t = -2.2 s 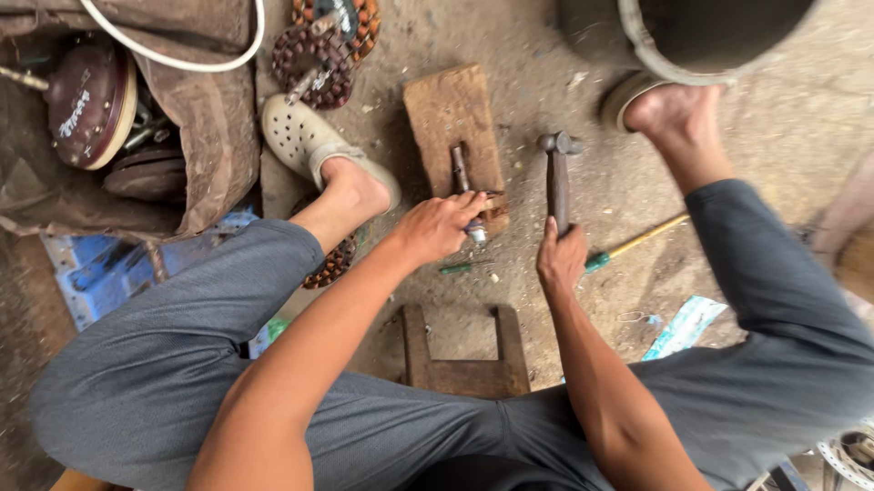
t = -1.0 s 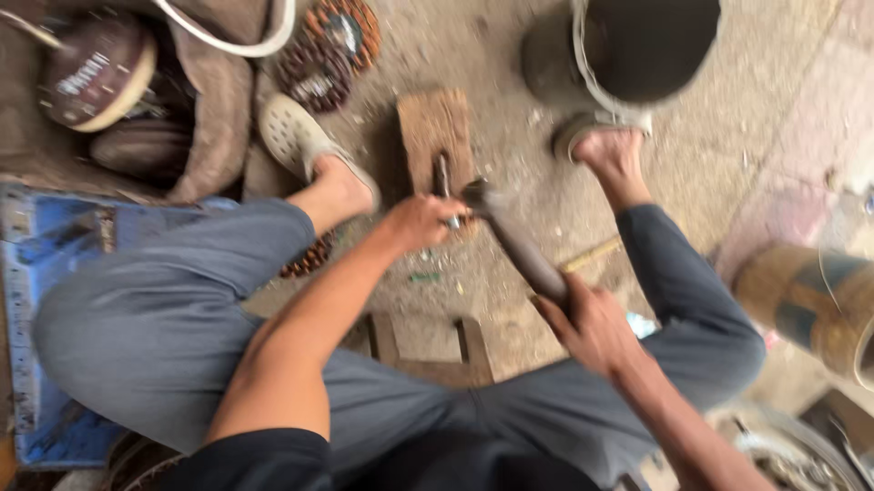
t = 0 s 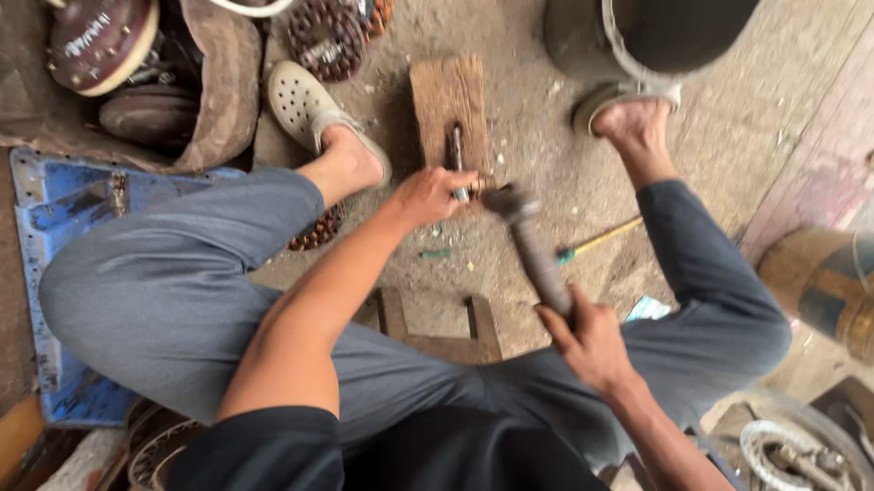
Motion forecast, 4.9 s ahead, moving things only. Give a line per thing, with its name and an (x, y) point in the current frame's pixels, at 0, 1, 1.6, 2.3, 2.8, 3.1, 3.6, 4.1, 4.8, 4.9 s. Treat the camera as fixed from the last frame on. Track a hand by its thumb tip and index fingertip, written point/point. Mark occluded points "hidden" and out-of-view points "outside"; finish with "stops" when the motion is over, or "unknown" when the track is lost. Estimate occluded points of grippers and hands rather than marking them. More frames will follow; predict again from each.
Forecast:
ball-peen hammer with wooden handle: (535, 256) (588, 225) (526, 209) (526, 209) (526, 209) (526, 209) (546, 183) (527, 294) (499, 263) (497, 265)
blue-handled chisel: (462, 195) (397, 132) (405, 160) (441, 194) (448, 201) (438, 213) (443, 230) (456, 208) (478, 202) (476, 197)
left hand: (466, 199)/(479, 174) (413, 116)/(411, 119) (424, 152)/(412, 158) (453, 189)/(450, 183) (458, 194)/(456, 184) (449, 194)/(446, 168) (447, 208)/(443, 183) (459, 192)/(451, 164) (474, 182)/(463, 156) (473, 183)/(463, 157)
right hand: (542, 312)/(556, 313) (565, 240)/(564, 261) (501, 195)/(507, 170) (517, 196)/(522, 182) (507, 204)/(510, 193) (514, 211)/(524, 202) (525, 205)/(532, 219) (535, 330)/(548, 294) (542, 304)/(567, 285) (539, 304)/(554, 278)

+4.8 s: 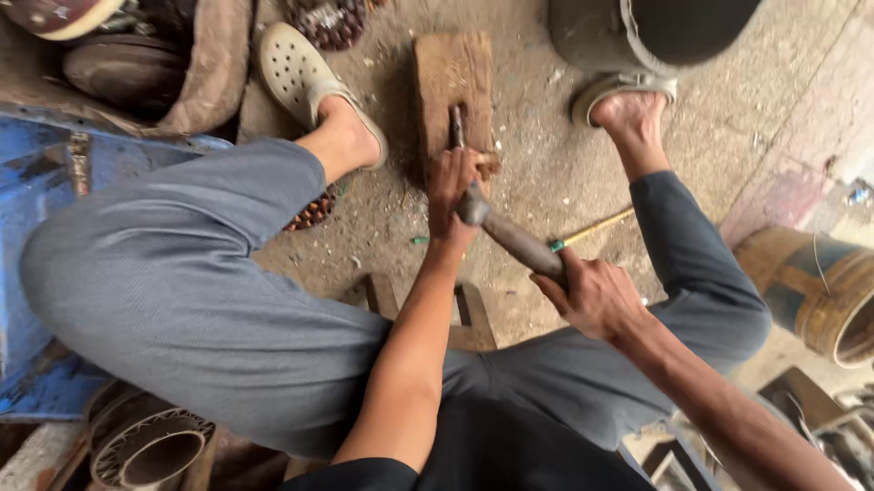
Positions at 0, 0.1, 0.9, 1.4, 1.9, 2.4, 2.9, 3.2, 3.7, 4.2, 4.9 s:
ball-peen hammer with wooden handle: (519, 245) (519, 248) (531, 249) (585, 248) (611, 279) (587, 240) (530, 196) stops
blue-handled chisel: (474, 188) (473, 182) (470, 174) (449, 173) (407, 165) (398, 167) (406, 179) (407, 184) (397, 178) (489, 238) (432, 216)
copper-wound fan stator with steel shaft: (475, 164) (475, 164) (475, 164) (475, 164) (475, 164) (475, 164) (475, 164) (461, 169) (460, 170) (460, 170) (437, 173)
left hand: (470, 168)/(462, 139) (470, 168)/(462, 140) (473, 179)/(459, 149) (462, 161)/(454, 155) (412, 143)/(415, 146) (411, 146)/(418, 156) (422, 162)/(414, 144) (424, 173)/(419, 155) (414, 166)/(406, 154) (493, 267)/(501, 205) (420, 178)/(399, 160)
right hand: (541, 291)/(565, 273) (540, 291)/(554, 266) (541, 294)/(551, 275) (581, 280)/(579, 297) (614, 281)/(580, 290) (575, 241)/(569, 256) (520, 194)/(520, 171) (481, 170)/(481, 137) (503, 171)/(494, 156) (499, 227)/(475, 224) (439, 221)/(424, 217)

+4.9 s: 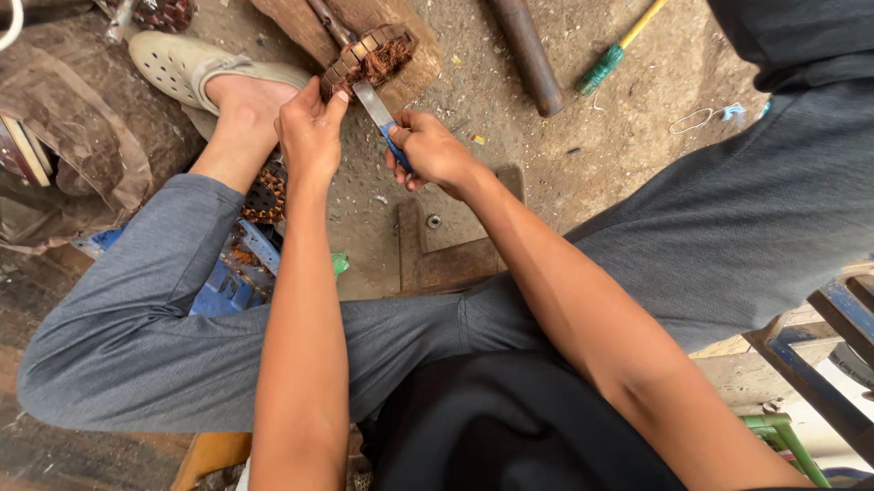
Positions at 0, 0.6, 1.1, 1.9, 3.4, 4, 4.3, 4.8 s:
ball-peen hammer with wooden handle: (519, 34) (519, 34) (519, 34) (519, 34) (484, 149) (511, 135) (481, 116) (478, 117)
blue-handled chisel: (385, 124) (376, 123) (368, 96) (395, 87) (421, 56) (435, 33) (442, 32) (435, 35)
copper-wound fan stator with steel shaft: (370, 60) (374, 55) (372, 52) (355, 50) (346, 52) stops
left hand: (343, 89)/(320, 77) (346, 92)/(328, 81) (345, 91)/(325, 61) (394, 99)/(326, 29) (375, 64)/(349, 25) (383, 49)/(366, 22) (390, 34)/(373, 10) (399, 39)/(363, 10)
right hand: (391, 128)/(382, 128) (371, 127)/(363, 134) (354, 109)/(347, 102) (346, 71)/(325, 80) (480, 187)/(504, 151) (489, 209)/(519, 187) (481, 177)/(508, 156) (466, 184)/(490, 149)

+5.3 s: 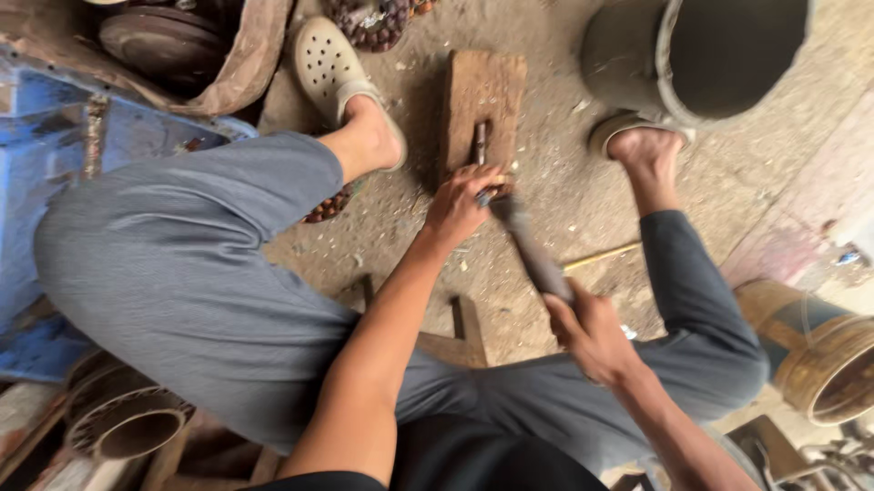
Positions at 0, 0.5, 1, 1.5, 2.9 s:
ball-peen hammer with wooden handle: (539, 266) (550, 269) (563, 212) (530, 217) (530, 217)
blue-handled chisel: (485, 196) (481, 194) (391, 141) (447, 287) (501, 238)
copper-wound fan stator with steel shaft: (496, 181) (496, 181) (496, 181) (496, 181) (474, 203)
left hand: (498, 188)/(502, 173) (496, 193)/(495, 166) (437, 129)/(430, 117) (495, 304)/(481, 285) (466, 160)/(464, 166)
right hand: (541, 298)/(548, 302) (551, 283)/(549, 296) (553, 224)/(562, 231) (500, 237)/(476, 267) (530, 217)/(528, 213)

